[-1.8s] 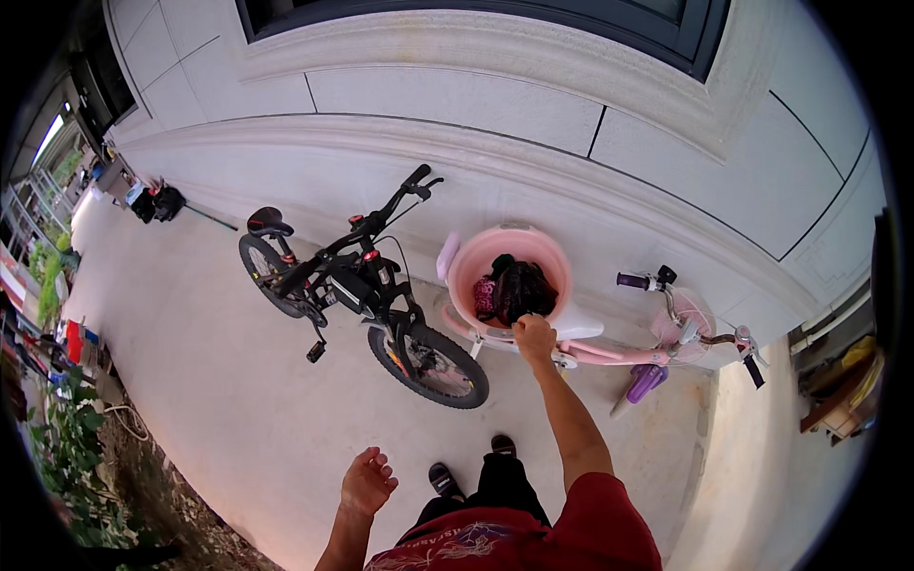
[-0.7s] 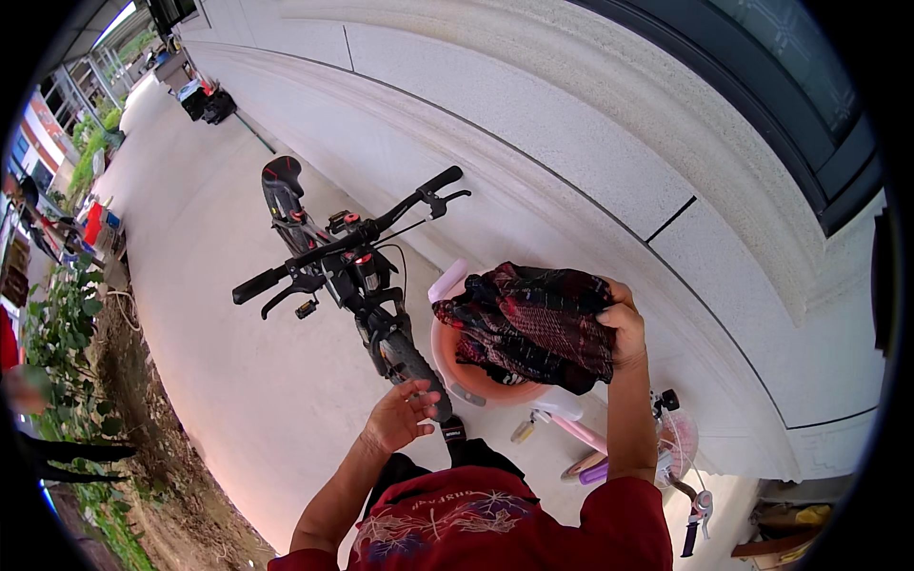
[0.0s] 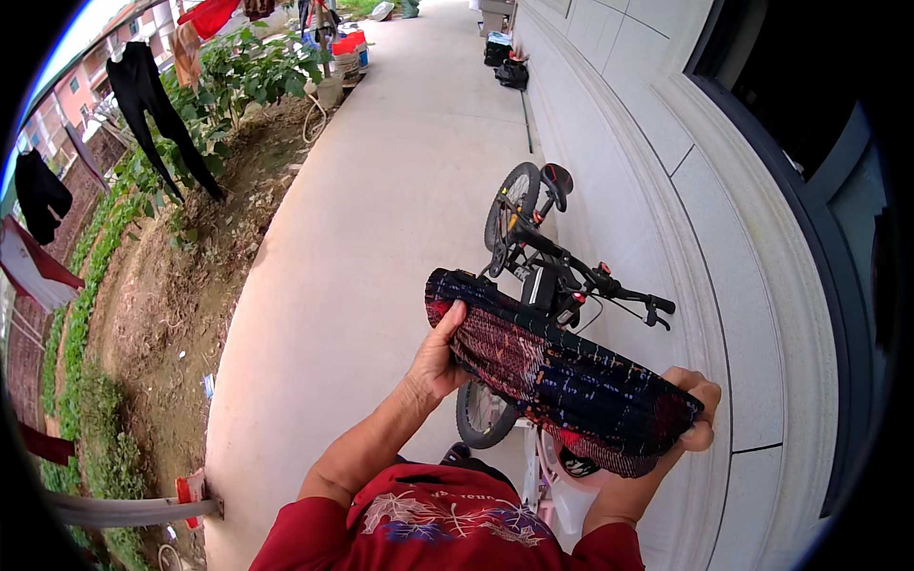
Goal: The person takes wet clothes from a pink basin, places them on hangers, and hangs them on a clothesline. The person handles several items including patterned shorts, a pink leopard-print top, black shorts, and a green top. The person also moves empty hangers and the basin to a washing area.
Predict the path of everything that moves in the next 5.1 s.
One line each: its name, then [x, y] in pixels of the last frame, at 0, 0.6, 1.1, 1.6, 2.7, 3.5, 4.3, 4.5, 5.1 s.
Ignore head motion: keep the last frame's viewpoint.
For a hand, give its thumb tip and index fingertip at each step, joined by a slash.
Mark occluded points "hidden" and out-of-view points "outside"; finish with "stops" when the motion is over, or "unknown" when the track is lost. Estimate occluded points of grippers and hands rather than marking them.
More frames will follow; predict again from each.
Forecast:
dark red-and-black patterned pants: [560, 374] [224, 358] [158, 355] [146, 338] [142, 353] [126, 377] [113, 407] [106, 403] [101, 388]
left hand: [460, 301]/[491, 301] [253, 328]/[234, 304] [169, 361]/[171, 348] [125, 354]/[123, 355] [116, 360]/[108, 366] [86, 371]/[84, 366] [108, 367]/[95, 352] [123, 388]/[100, 367] [85, 385]/[88, 379]
right hand: [686, 425]/[674, 409] [213, 321]/[234, 275] [151, 244]/[153, 235] [154, 232]/[152, 213] [178, 225]/[173, 223] [159, 270]/[155, 261] [117, 341]/[98, 319] [97, 318]/[76, 303] [96, 269]/[77, 267]

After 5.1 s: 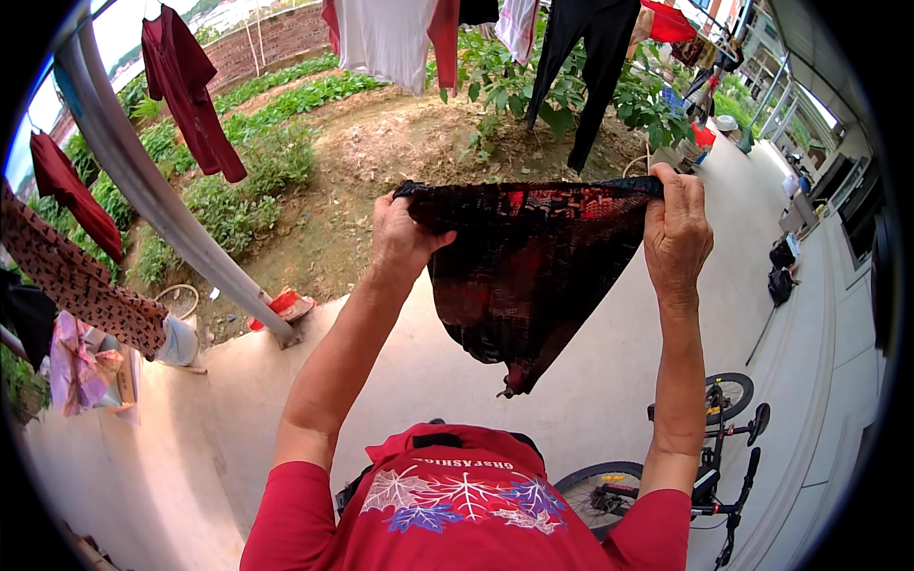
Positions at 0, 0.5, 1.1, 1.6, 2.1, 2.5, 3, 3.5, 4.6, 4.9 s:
dark red-and-black patterned pants: [526, 268] [486, 218] [430, 259] [399, 240] [336, 193] [310, 184] [309, 185] [306, 166] [309, 165] [317, 164]
purple wire hanger: hidden hidden hidden outside outside outside outside [399, 34] [321, 100] [306, 101]
left hand: [413, 191]/[420, 190] [325, 149]/[341, 141] [340, 218]/[340, 221] [296, 226]/[317, 206] [326, 170]/[342, 166] [312, 165]/[326, 162] [301, 170]/[317, 168] [294, 144]/[306, 136] [265, 133]/[270, 132] [261, 131]/[265, 130]
right hand: [661, 195]/[657, 166] [677, 194]/[669, 174] [546, 208]/[534, 204] [501, 176]/[481, 164] outside outside outside [430, 62]/[434, 54] [381, 107]/[374, 106] [372, 101]/[368, 99]

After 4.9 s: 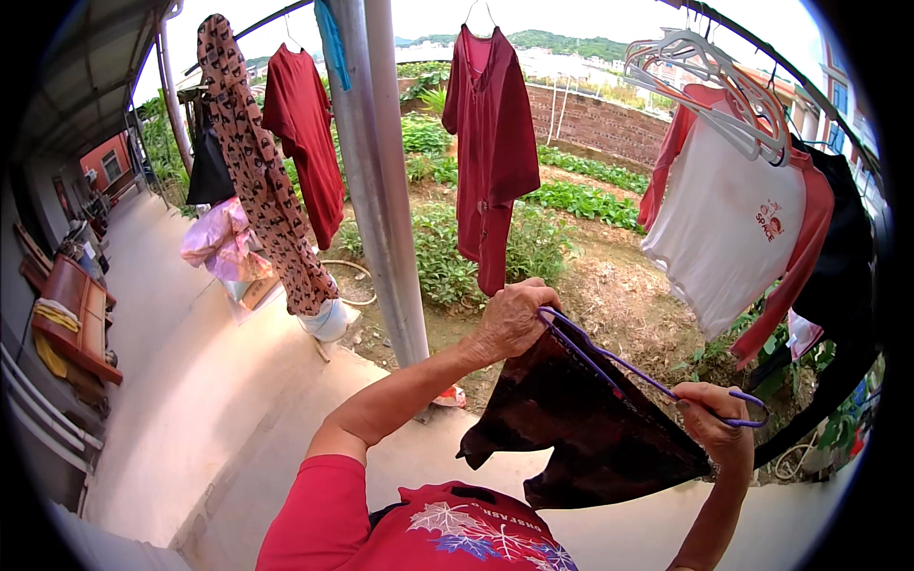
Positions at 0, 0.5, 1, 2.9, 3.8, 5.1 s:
dark red-and-black patterned pants: [578, 421] [614, 410] [654, 427] [622, 285] [540, 97] hidden
purple wire hanger: [628, 374] [646, 356] [703, 367] [687, 150] [575, 5] hidden
left hand: [548, 310]/[552, 308] [540, 297]/[552, 298] [601, 353]/[605, 333] [548, 292]/[538, 254] [491, 349]/[493, 336] outside
right hand: [680, 406]/[678, 397] [683, 386]/[684, 381] [691, 351]/[691, 354] [778, 264]/[784, 243] [636, 26]/[636, 27] unknown

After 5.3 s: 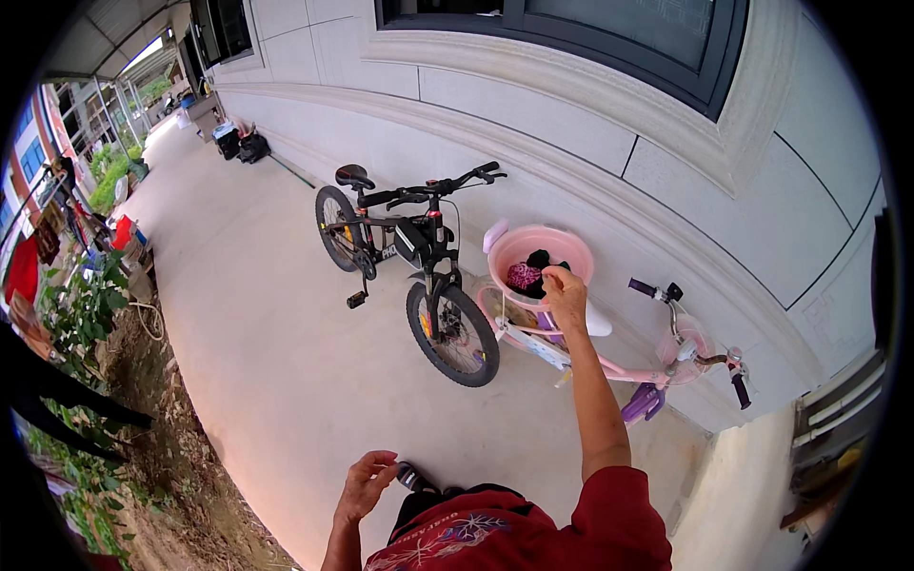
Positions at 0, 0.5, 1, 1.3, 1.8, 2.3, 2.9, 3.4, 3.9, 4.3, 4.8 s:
pink leopard-print underwear: [523, 276] [523, 276] [523, 276] [519, 253] [528, 141] [438, 166] [323, 301] [270, 384] [283, 400] [287, 419] [272, 501]
left hand: [395, 467]/[394, 458] [404, 368]/[404, 366] [449, 326]/[445, 327] [468, 298]/[466, 300] [532, 213]/[516, 208] [373, 214]/[375, 213] [273, 368]/[278, 372] [232, 454]/[237, 456] [241, 419]/[236, 401] [236, 385]/[248, 397] [159, 511]/[165, 510]
right hand: [544, 279]/[543, 274] [554, 286]/[554, 285] [538, 287]/[539, 287] [537, 244]/[536, 245] [531, 127]/[531, 128] [484, 101]/[484, 101] [376, 135]/[375, 138] [316, 196]/[318, 195] [237, 350]/[236, 348] [263, 378]/[256, 371] [339, 470]/[316, 465]

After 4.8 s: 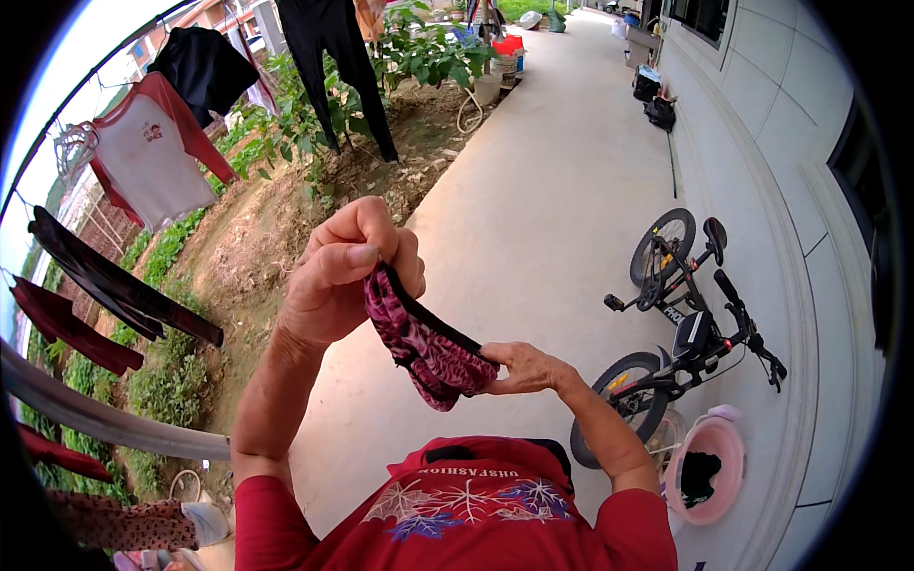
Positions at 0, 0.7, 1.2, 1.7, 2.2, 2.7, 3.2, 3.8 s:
pink leopard-print underwear: [428, 350] [413, 243] [387, 244] [284, 252] [214, 281] [211, 314] [183, 300] [171, 413]
left hand: [365, 261]/[367, 263] [299, 234]/[290, 240] [251, 256]/[253, 261] [203, 304]/[198, 305] [182, 348]/[175, 351] [165, 357]/[154, 368] [132, 330]/[128, 347] [162, 354]/[158, 365]
right hand: [482, 389]/[473, 362] [567, 212]/[547, 211] [471, 150]/[465, 143] [365, 150]/[356, 143] [268, 227]/[267, 222] [236, 232]/[232, 231] [194, 204]/[199, 203] [87, 128]/[86, 107]

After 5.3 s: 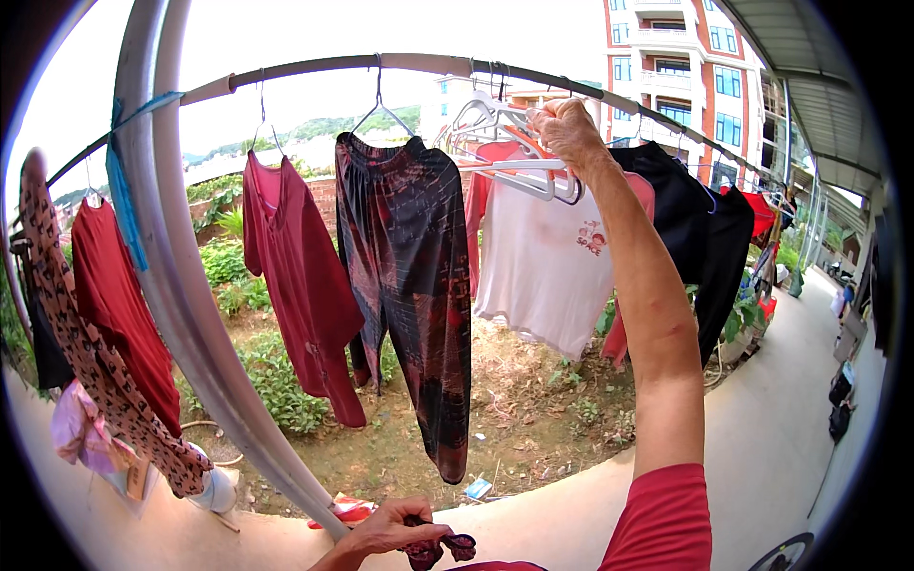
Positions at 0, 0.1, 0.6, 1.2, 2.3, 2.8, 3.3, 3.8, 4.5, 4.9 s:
pink leopard-print underwear: [433, 547] [427, 549] [436, 538] [484, 522] [504, 542] [479, 542] [460, 526] [456, 522] [452, 525] [450, 537]
white plastic hanger: [514, 140] [511, 145] [535, 148] [584, 156] [657, 252] [606, 176] [552, 125] [558, 133] stops
dark purple wire hanger: [560, 183] [560, 183] [560, 183] [560, 183] [560, 183] [560, 183] [560, 183] [560, 183] [536, 179] [567, 159]
left hand: [444, 529]/[426, 531] [441, 531]/[423, 532] [453, 521]/[431, 524] [492, 502]/[470, 508] [516, 521]/[496, 522] [494, 523]/[477, 527] [475, 511]/[456, 516] [470, 507]/[454, 512] [463, 509]/[444, 513] [462, 515]/[449, 523]
right hand: [521, 114]/[524, 129] [513, 111]/[525, 142] [538, 145]/[540, 150] [611, 161]/[610, 161] [694, 325]/[685, 315] [622, 186]/[616, 181] [571, 136]/[563, 129] [538, 149]/[542, 162] [517, 149]/[516, 154] [565, 145]/[560, 153]

